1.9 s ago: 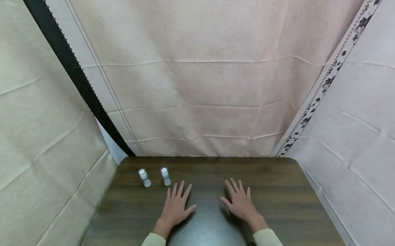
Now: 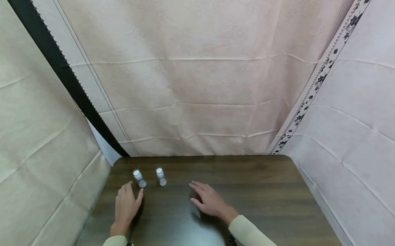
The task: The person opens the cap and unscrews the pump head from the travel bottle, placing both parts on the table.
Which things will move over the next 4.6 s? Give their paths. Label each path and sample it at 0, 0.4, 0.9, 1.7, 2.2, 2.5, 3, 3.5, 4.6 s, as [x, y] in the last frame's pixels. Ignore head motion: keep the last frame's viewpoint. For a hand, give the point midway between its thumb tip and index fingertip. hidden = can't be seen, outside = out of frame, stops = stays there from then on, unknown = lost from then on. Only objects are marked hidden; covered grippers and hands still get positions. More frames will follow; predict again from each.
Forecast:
clear travel bottle: [141, 181] [141, 181] [141, 180] [141, 182] [144, 184] [151, 189] [165, 189] [181, 186] [194, 184]
clear plastic cap: [136, 172] [136, 172] [136, 171] [137, 174] [141, 175] [148, 179] [164, 179] [182, 177] [207, 178]
white pump head: [138, 175] [138, 175] [138, 175] [138, 177] [142, 178] [150, 182] [164, 182] [181, 179] [203, 180]
left hand: [135, 186] [134, 181] [137, 179] [139, 181] [143, 184] [150, 188] [164, 187] [181, 185] [192, 183]
right hand: [189, 192] [182, 194] [179, 198] unknown

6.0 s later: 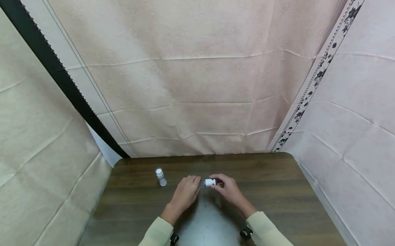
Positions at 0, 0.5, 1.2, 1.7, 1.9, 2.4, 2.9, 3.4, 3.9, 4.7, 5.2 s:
clear travel bottle: [202, 183] [203, 185] [204, 186] [192, 185] [196, 185] [194, 184] [193, 184] [192, 184] [192, 184] [193, 185] [195, 187]
clear plastic cap: [215, 182] [216, 183] [217, 186] [225, 180] [225, 179] [224, 180] [222, 178] [218, 178] stops
white pump head: [210, 182] [211, 183] [212, 186] [200, 184] [205, 183] [202, 181] [201, 181] [201, 181] [201, 181] [202, 182] [204, 183]
left hand: [199, 183] [200, 185] [201, 187] [191, 186] [194, 185] [192, 184] [191, 184] [191, 184] [191, 184] [192, 186] [194, 187]
right hand: [208, 182] [210, 184] [210, 186] [223, 179] [225, 179] [222, 180] [219, 179] [217, 175] [214, 176] stops

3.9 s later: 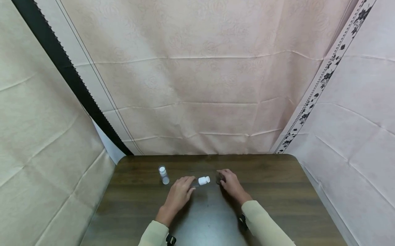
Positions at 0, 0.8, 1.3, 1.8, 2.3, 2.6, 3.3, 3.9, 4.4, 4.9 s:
clear travel bottle: [195, 183] [196, 185] [198, 186] [203, 189] [206, 190] stops
white pump head: [204, 180] [205, 182] [207, 183] [211, 187] [215, 188] [216, 189] stops
left hand: [194, 183] [195, 185] [196, 186] [201, 189] [205, 190] stops
right hand: [217, 176] [218, 176] [217, 177] [214, 180] [214, 186] [215, 187] [215, 187] [215, 191] [216, 183] [214, 188]

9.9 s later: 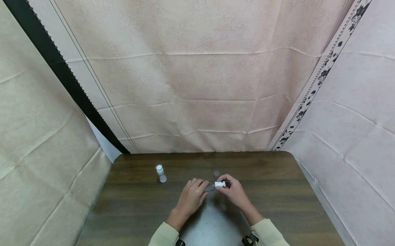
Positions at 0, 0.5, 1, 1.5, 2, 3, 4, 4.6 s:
clear travel bottle: [209, 187] [208, 188] [207, 187] [205, 188] [204, 188] [202, 187] [201, 187] [199, 180]
white pump head: [220, 184] [223, 182] [227, 180] [234, 176] stops
left hand: [208, 188] [207, 188] [205, 188] [203, 188] [201, 188] [200, 188] [199, 187] [197, 181]
right hand: [215, 184] [219, 182] [222, 180] [231, 176] stops

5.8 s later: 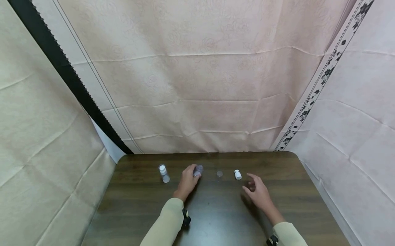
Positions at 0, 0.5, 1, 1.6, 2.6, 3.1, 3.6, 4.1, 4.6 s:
left hand: [198, 171] [198, 171] [196, 170] [193, 173] [172, 180] [162, 178] [162, 174] [163, 173] [166, 175]
right hand: [244, 181] [242, 185] [238, 185] [228, 186] [209, 187] [199, 189] [190, 193] [187, 191] [186, 184]

